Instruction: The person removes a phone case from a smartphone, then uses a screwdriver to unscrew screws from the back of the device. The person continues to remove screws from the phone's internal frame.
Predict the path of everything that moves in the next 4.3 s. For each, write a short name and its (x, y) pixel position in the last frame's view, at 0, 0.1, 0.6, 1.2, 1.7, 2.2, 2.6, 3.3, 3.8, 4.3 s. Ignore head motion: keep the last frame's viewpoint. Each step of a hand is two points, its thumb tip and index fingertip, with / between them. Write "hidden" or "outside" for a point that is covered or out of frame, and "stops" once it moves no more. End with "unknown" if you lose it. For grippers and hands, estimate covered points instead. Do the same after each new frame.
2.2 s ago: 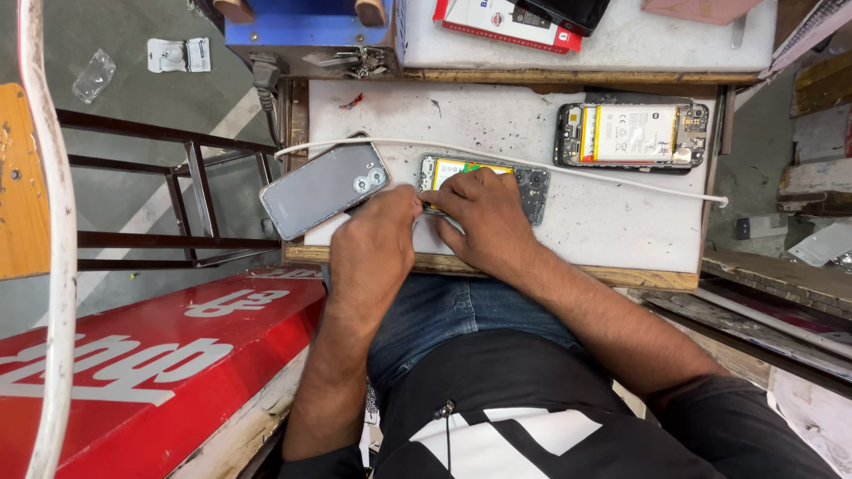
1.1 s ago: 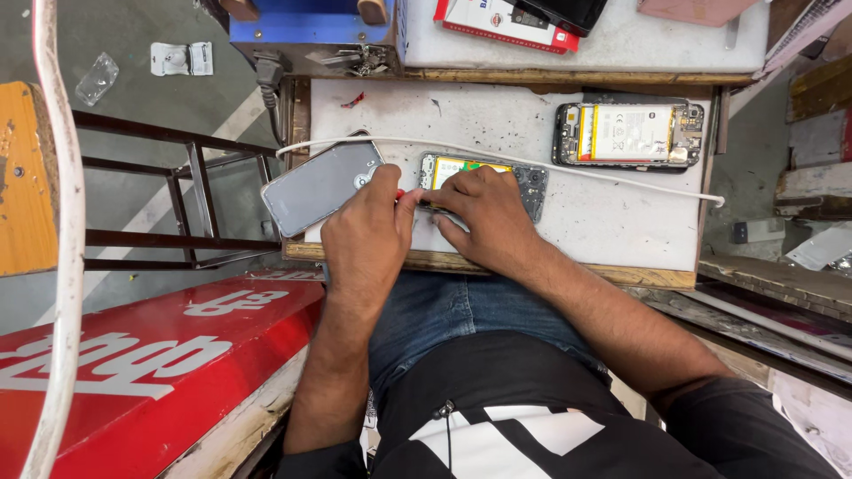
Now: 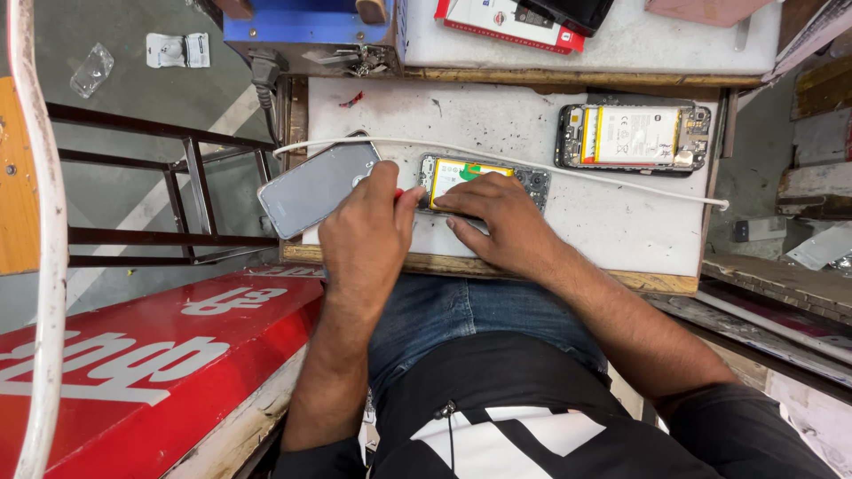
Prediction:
red precision screwdriver: (401, 194) (400, 195) (396, 197) (391, 199) (398, 246) (393, 215) (393, 217) (407, 211) (417, 207) (407, 204)
left hand: (416, 193)/(391, 182) (416, 206)/(422, 185) (424, 195)/(409, 183) (408, 198)/(386, 172) (410, 246)/(373, 220) (404, 213)/(368, 190) (404, 210)/(372, 189) (422, 222)/(433, 200) (423, 214)/(415, 190) (420, 208)/(404, 182)
right hand: (454, 227)/(439, 204) (454, 226)/(440, 202) (454, 227)/(440, 204) (452, 224)/(439, 204) (453, 251)/(458, 244) (447, 263)/(460, 257) (444, 263)/(445, 252) (447, 271)/(442, 252) (446, 273)/(439, 254) (451, 248)/(446, 232)

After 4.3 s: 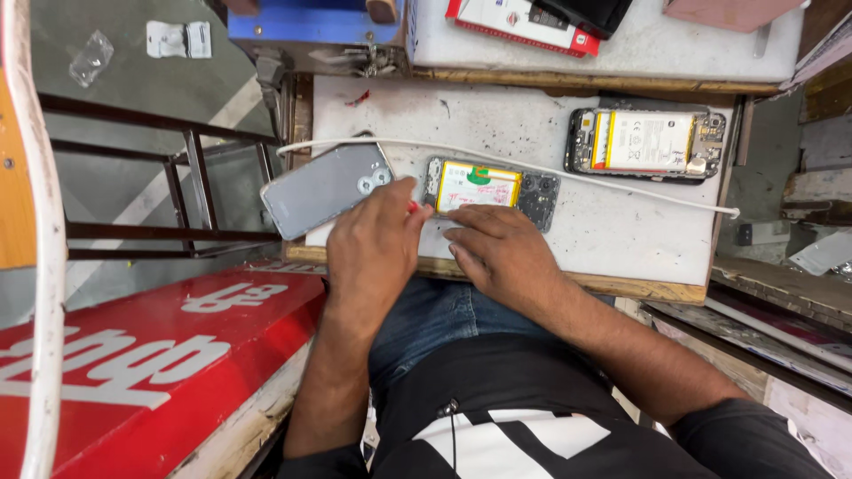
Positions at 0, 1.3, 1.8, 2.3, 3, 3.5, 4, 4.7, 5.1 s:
red precision screwdriver: (413, 208) (355, 219) (358, 217) (317, 213) (380, 212) (395, 210) (407, 215) (394, 211) (385, 208)
gray phone back cover in clear case: (326, 186) (326, 186) (326, 186) (329, 185) (353, 174) stops
left hand: (426, 212)/(410, 186) (367, 216)/(334, 197) (367, 213)/(335, 194) (321, 207)/(285, 192) (388, 207)/(344, 180) (411, 207)/(384, 176) (420, 214)/(410, 185) (430, 210)/(433, 183) (409, 204)/(380, 179)
right hand: (456, 252)/(451, 236) (443, 225)/(444, 214) (435, 223)/(437, 212) (438, 214)/(436, 199) (452, 191)/(452, 184) (459, 205)/(453, 194) (458, 210)/(452, 195) (458, 219)/(449, 198) (448, 219)/(438, 203)

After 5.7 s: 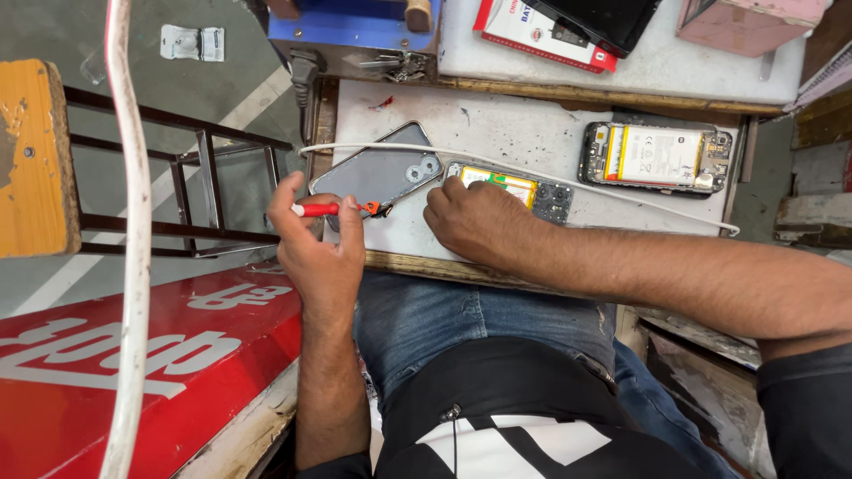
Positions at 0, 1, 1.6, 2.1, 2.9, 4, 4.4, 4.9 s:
red precision screwdriver: (335, 209) (323, 209) (345, 214) (359, 211) (520, 177) hidden hidden hidden
gray phone back cover in clear case: (374, 176) (367, 192) (391, 188) stops
long thin white cable: (522, 170) (515, 169) (429, 115) (538, 140) stops
left hand: (348, 203)/(297, 177) (347, 199)/(318, 166) (375, 201)/(349, 167) (375, 211)/(378, 184) (530, 185)/(524, 148) (557, 191)/(567, 161) (563, 197)/(580, 168) (567, 184)/(572, 146)
right hand: (459, 226)/(456, 213) (398, 182)/(393, 168) (449, 121)/(440, 104) (537, 141)/(523, 130) (540, 257)/(564, 183) (533, 257)/(568, 194) (534, 254)/(567, 194) (539, 252)/(566, 199)

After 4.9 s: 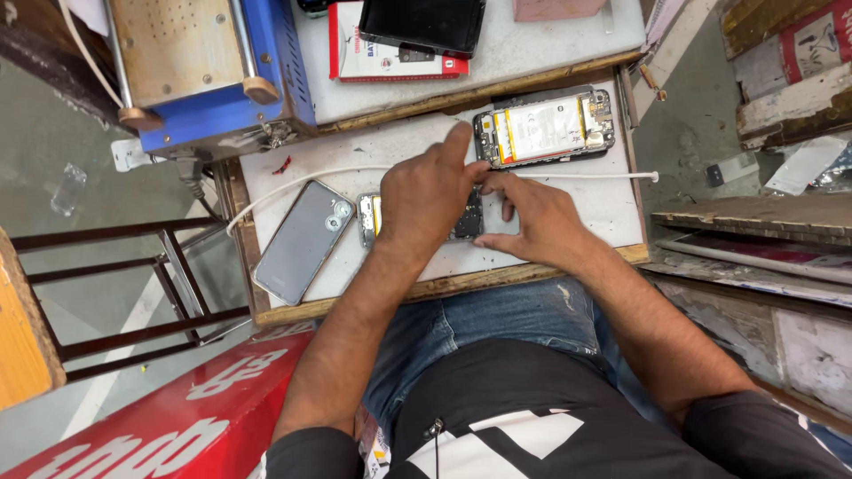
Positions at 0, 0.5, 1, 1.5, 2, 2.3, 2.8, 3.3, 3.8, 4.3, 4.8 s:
left hand: (476, 175)/(468, 139) (475, 175)/(469, 142) (472, 176)/(466, 145) (478, 183)/(456, 152) (472, 174)/(455, 144) (487, 180)/(480, 146) (489, 181)/(484, 148) (487, 173)/(489, 145) stops
right hand: (480, 244)/(487, 188) (486, 205)/(489, 177) (487, 204)/(483, 179) (487, 201)/(486, 185) (494, 187)/(498, 180) (498, 177)/(499, 170) (501, 179)/(500, 170) (491, 187)/(495, 172) (486, 189)/(493, 180) (494, 180)/(491, 170) (494, 181)/(490, 171)

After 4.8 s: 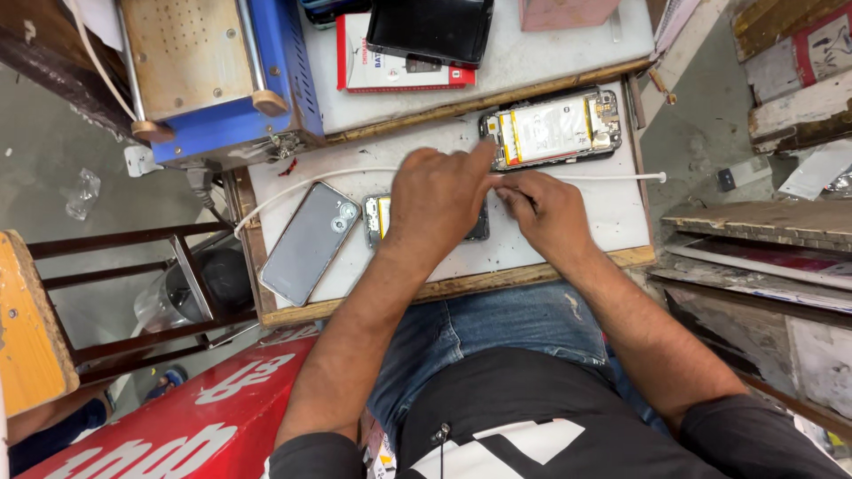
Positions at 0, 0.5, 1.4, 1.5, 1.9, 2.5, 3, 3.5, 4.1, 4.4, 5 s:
left hand: (481, 181)/(492, 148) (490, 179)/(486, 153) (472, 206)/(449, 180) (476, 205)/(453, 180) (481, 227)/(500, 206) (496, 209)/(493, 191) (494, 210)/(489, 188) (491, 208)/(480, 182) (481, 203)/(464, 182) (486, 206)/(465, 184) (473, 204)/(454, 181)
right hand: (500, 189)/(497, 179) (496, 194)/(502, 182) (509, 184)/(506, 188) (516, 182)/(510, 189) (520, 200)/(507, 205) (507, 205)/(495, 225) (508, 206)/(487, 204) (506, 215)/(489, 209) (506, 220)/(489, 207) stops

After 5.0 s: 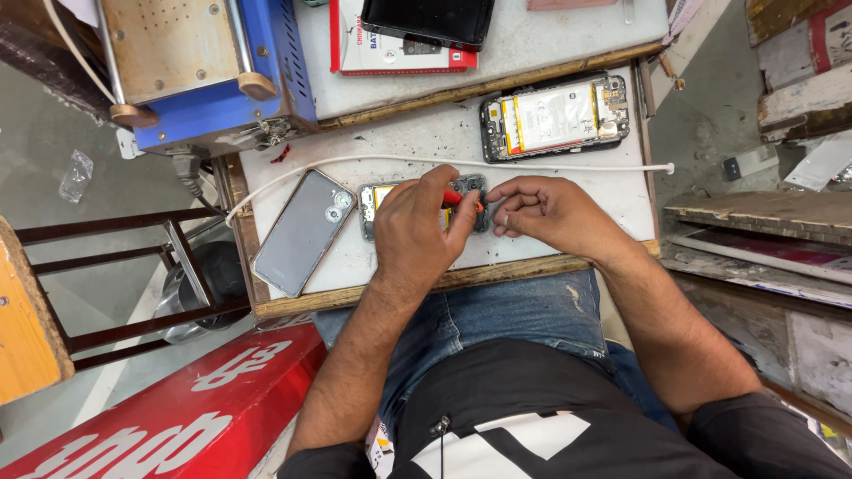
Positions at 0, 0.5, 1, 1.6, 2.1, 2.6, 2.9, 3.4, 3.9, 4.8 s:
red precision screwdriver: (455, 198) (478, 221) (479, 223) (443, 223) (449, 226) hidden hidden hidden hidden (458, 220)
left hand: (473, 195)/(454, 171) (468, 217)/(478, 206) (463, 216)/(475, 210) (463, 225)/(439, 197) (470, 227)/(454, 199) (478, 238)/(487, 229) (475, 238)/(484, 215) (475, 234)/(490, 207) (468, 230)/(490, 208) (477, 222)/(453, 192)
right hand: (503, 216)/(487, 198) (509, 200)/(491, 194) (511, 200)/(493, 195) (512, 203)/(495, 200) (508, 206)/(490, 205) (496, 216)/(475, 213) (493, 211)/(473, 215) (494, 208)/(474, 211) (494, 209)/(471, 211) (493, 228)/(481, 232)

